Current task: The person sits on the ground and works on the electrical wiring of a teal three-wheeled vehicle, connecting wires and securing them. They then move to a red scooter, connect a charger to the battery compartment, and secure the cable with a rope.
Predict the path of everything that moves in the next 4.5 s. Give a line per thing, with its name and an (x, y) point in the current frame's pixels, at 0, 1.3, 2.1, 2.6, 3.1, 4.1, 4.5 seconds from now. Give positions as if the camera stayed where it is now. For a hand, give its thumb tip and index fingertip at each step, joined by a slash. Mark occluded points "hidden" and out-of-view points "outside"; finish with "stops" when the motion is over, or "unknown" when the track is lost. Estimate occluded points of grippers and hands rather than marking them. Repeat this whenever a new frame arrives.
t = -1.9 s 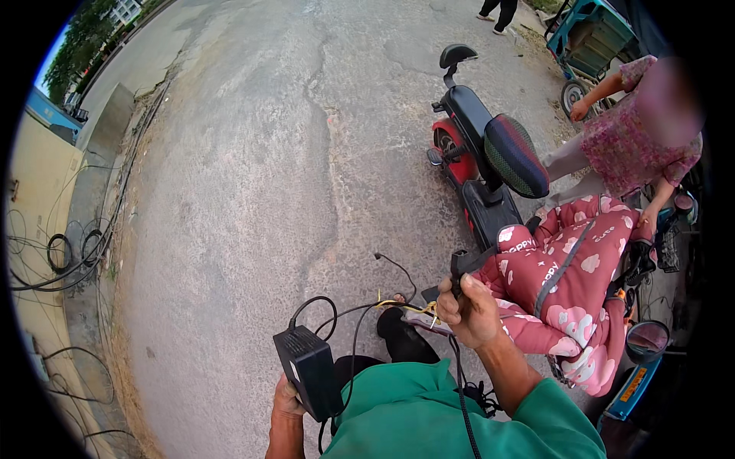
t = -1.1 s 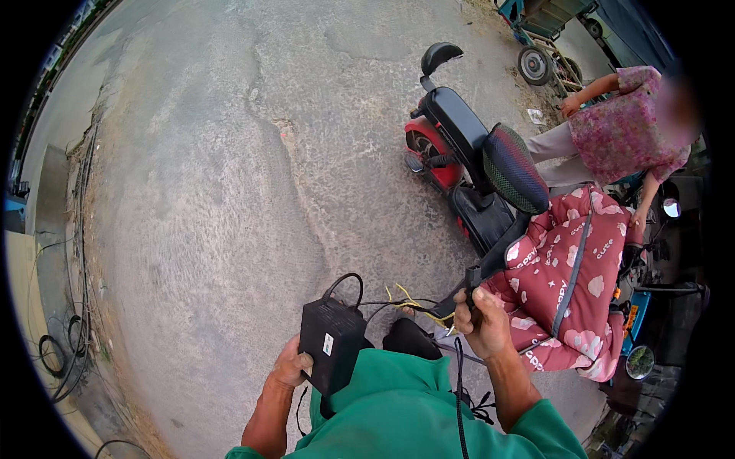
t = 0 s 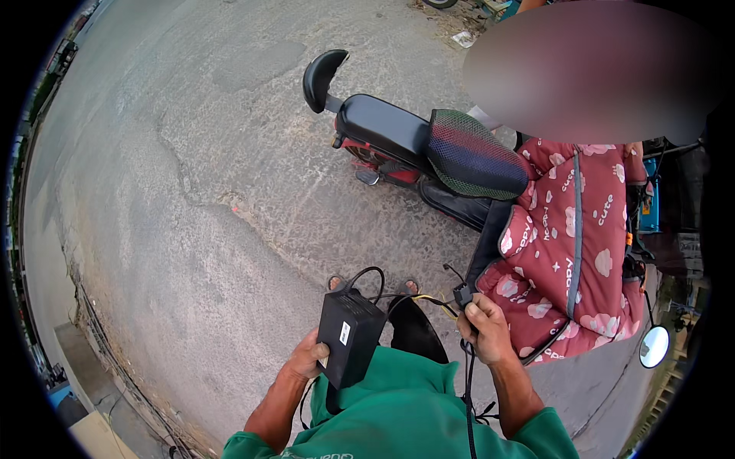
black battery charger: (350, 337) (198, 129) (234, 16) outside outside outside outside
black charging cable with yellow rope: (439, 303) (264, 81) (294, 9) outside outside outside (419, 1)
left hand: (325, 350)/(345, 322) (178, 133)/(209, 141) (219, 10)/(241, 29) outside outside outside outside
right hand: (470, 302)/(461, 311) (273, 85)/(271, 99) (282, 14)/(274, 21) outside outside outside (410, 2)/(413, 9)

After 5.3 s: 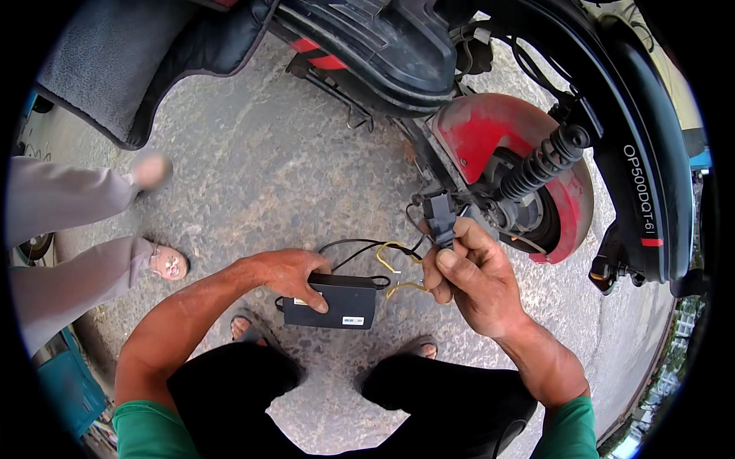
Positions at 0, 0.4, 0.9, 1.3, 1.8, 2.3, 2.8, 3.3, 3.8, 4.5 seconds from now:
black battery charger: (331, 303) (309, 304) (329, 336) (328, 360) (303, 343) (302, 282) (351, 249) stops
black charging cable with yellow rope: (401, 252) (345, 259) (327, 270) (333, 273) (337, 269) (364, 284) (451, 254) (607, 225) (547, 106) (540, 105)
left hand: (319, 310)/(320, 280) (300, 296)/(301, 269) (288, 307)/(301, 278) (301, 308)/(312, 285) (304, 300)/(309, 275) (303, 258)/(308, 236) (316, 228)/(325, 209) (506, 19)/(509, 2) (445, 73)/(441, 64) (474, 96)/(476, 90)
right hand: (443, 252)/(425, 233) (365, 268)/(360, 237) (329, 286)/(323, 246) (334, 292)/(330, 253) (337, 286)/(333, 253) (380, 252)/(378, 205) (502, 229)/(487, 149) (615, 94)/outside outside (600, 16)/(596, 15)

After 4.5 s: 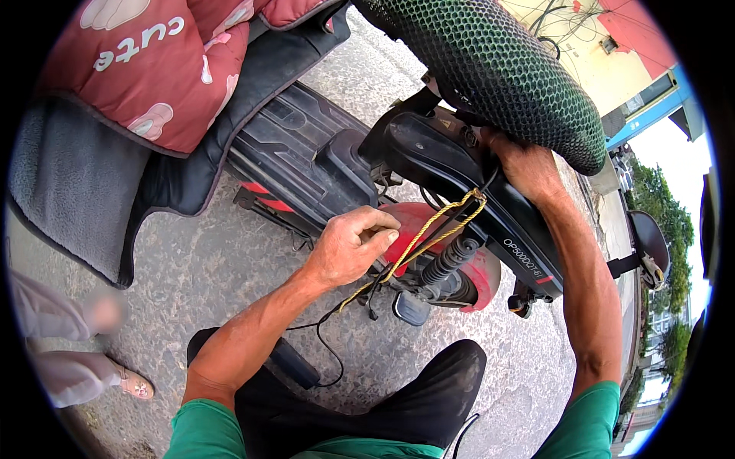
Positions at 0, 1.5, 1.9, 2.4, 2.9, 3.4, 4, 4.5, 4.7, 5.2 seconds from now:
black charging cable with yellow rope: (442, 225) (499, 222) (499, 228) (505, 229) (498, 225) (494, 226) (493, 226) (482, 222) stops
left hand: (395, 236)/(396, 227) (486, 267)/(487, 264) (488, 274)/(487, 273) (493, 275)/(490, 274) (489, 270)/(483, 274) (484, 269)/(477, 274) (481, 268)/(474, 272) (477, 263)/(471, 269) stops
right hand: (489, 136)/(487, 129) (512, 137)/(504, 121) (495, 141)/(495, 129) (500, 147)/(502, 138) (489, 148)/(494, 132) (500, 143)/(498, 133) (501, 150)/(498, 132) (494, 147)/(496, 132) (500, 146)/(501, 134) (503, 139)/(505, 120)

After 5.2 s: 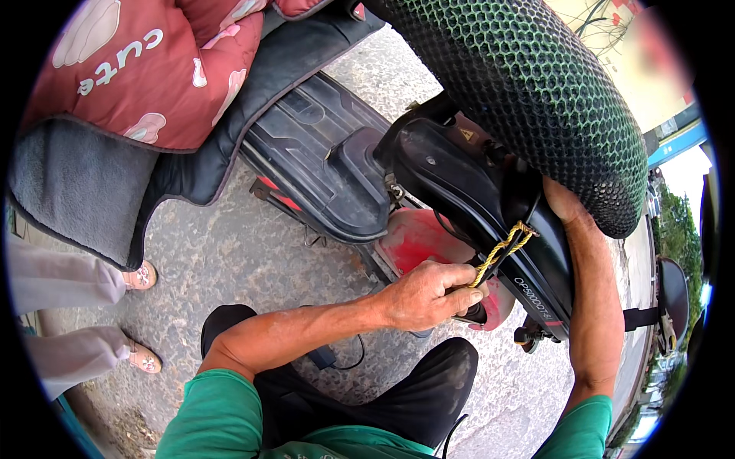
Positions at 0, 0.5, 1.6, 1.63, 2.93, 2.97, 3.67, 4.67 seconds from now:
black charging cable with yellow rope: (502, 249) (505, 250) (505, 248) (504, 248) (475, 230) (484, 238) (479, 242) (498, 244)
left hand: (479, 295)/(479, 294) (478, 296)/(479, 295) (480, 298)/(482, 295) (481, 299)/(482, 296) (457, 282)/(457, 278) (463, 288)/(463, 284) stops
right hand: (534, 155)/(538, 133) (532, 157)/(534, 141) (531, 161)/(536, 144) (531, 161)/(537, 145) (505, 147)/(510, 123) (512, 151)/(516, 128) (500, 163)/(508, 137) (537, 143)/(533, 130)

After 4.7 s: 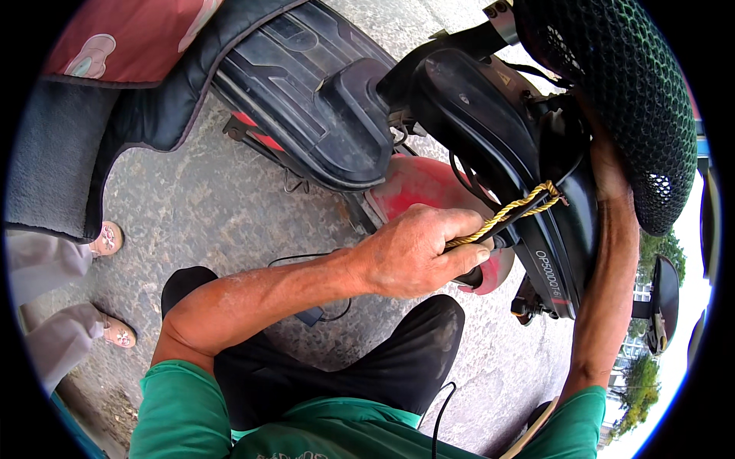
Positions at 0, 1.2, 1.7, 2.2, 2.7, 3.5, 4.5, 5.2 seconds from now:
black charging cable with yellow rope: (519, 208) (515, 204) (520, 197) (520, 191) (435, 222) (406, 204) (410, 199) (417, 189)
left hand: (478, 253)/(474, 247) (482, 241)/(477, 238) (483, 250)/(494, 185) (506, 233)/(522, 172) (576, 173)/(554, 104) (564, 157)/(544, 99) (546, 147)/(527, 92) (551, 142)/(532, 90)
right hand: (568, 108)/(561, 94) (554, 119)/(558, 105) (564, 111)/(562, 100) (557, 109)/(552, 93) (557, 102)/(549, 84) (516, 94)/(514, 70) (504, 83)/(498, 60) (497, 84)/(500, 56)

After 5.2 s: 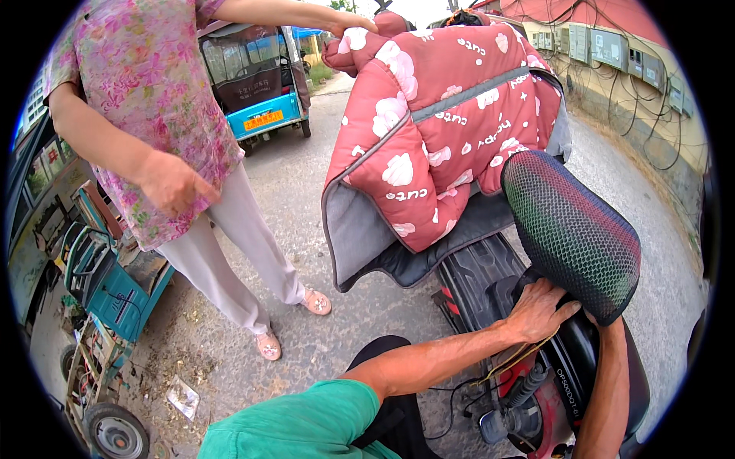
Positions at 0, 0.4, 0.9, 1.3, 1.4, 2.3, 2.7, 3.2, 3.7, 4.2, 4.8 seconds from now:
black charging cable with yellow rope: (519, 358) (523, 357) (526, 351) (527, 352) (527, 351) (535, 353) (541, 358) (549, 355) (543, 359) (537, 355) (539, 349)
left hand: (573, 306)/(572, 282) (572, 304)/(573, 281) (569, 304)/(569, 286) (567, 310)/(568, 285) (549, 312)/(551, 285) (480, 382)/(483, 384) (474, 392)/(476, 391) (471, 389)/(472, 387) (471, 391)/(472, 388) (467, 394)/(467, 389) (462, 397)/(464, 393)
right hand: (579, 289)/(584, 269) (584, 289)/(587, 271) (588, 287)/(589, 270) (585, 284)/(586, 276) (584, 283)/(585, 275) (575, 291)/(580, 281) (582, 287)/(587, 280) (602, 292)/(605, 284) (598, 298)/(592, 289) (590, 287)/(589, 279) (587, 285)/(591, 275)

